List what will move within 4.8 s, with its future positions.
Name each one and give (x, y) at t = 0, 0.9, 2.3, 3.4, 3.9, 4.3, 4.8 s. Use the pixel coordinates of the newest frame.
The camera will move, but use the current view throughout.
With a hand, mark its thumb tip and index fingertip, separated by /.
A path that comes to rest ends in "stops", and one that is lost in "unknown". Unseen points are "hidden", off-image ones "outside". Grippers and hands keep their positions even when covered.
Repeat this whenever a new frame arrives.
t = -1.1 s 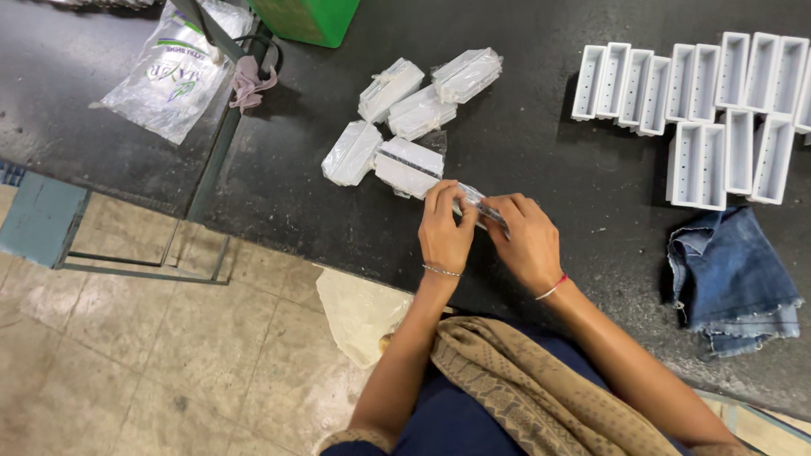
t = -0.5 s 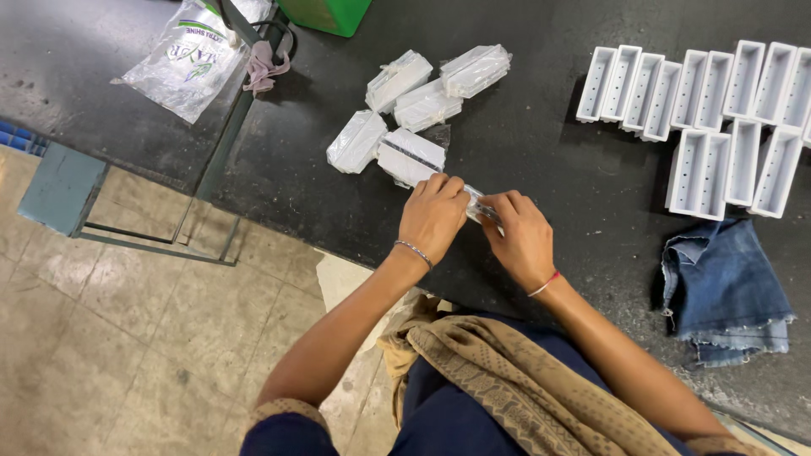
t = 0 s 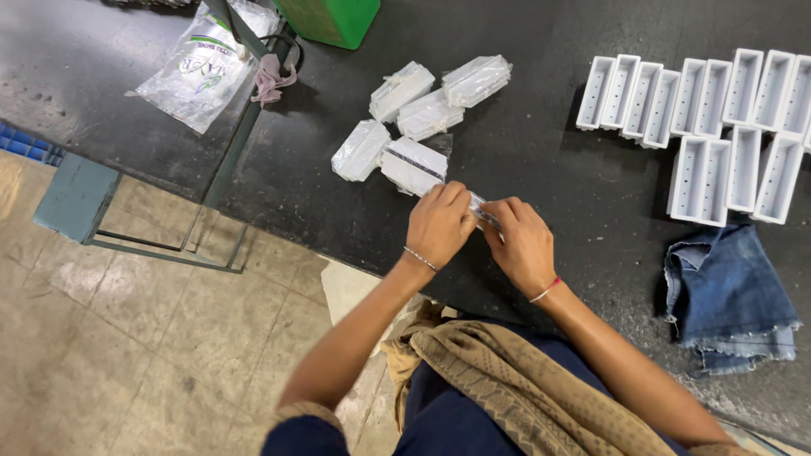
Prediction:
small white packet wrapped in clear plastic: (479, 209) (485, 215) (501, 213) (499, 215) (513, 219) stops
left hand: (468, 210)/(467, 202) (475, 206)/(469, 197) (499, 214)/(491, 191) (498, 210)/(490, 203) (507, 211)/(506, 206) (504, 208)/(501, 204) (505, 207)/(498, 204)
right hand: (484, 224)/(486, 207) (487, 215)/(486, 197) (514, 205)/(519, 219) (514, 197)/(512, 190) (532, 210)/(531, 205) stops

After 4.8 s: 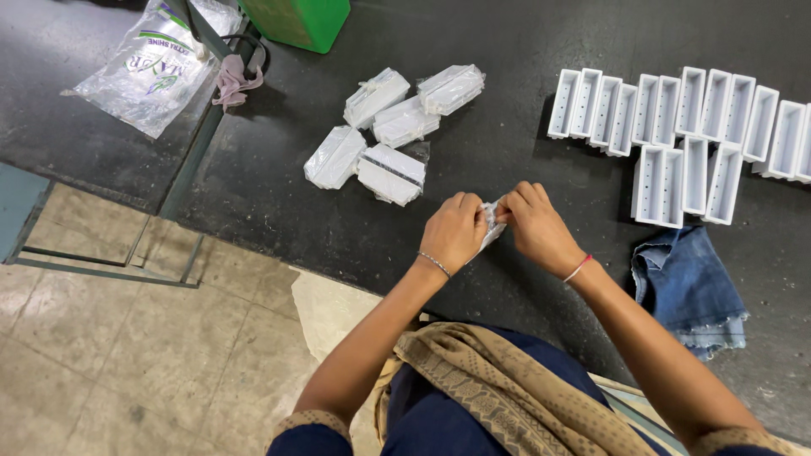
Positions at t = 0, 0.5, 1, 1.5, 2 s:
left hand: (482, 213)/(475, 211) (452, 204)/(449, 203) (473, 205)/(474, 195) (496, 234)/(483, 235) (476, 218)/(476, 213)
right hand: (508, 217)/(505, 212) (520, 229)/(518, 227) (498, 224)/(506, 212) (502, 188)/(501, 179) (501, 219)/(500, 209)

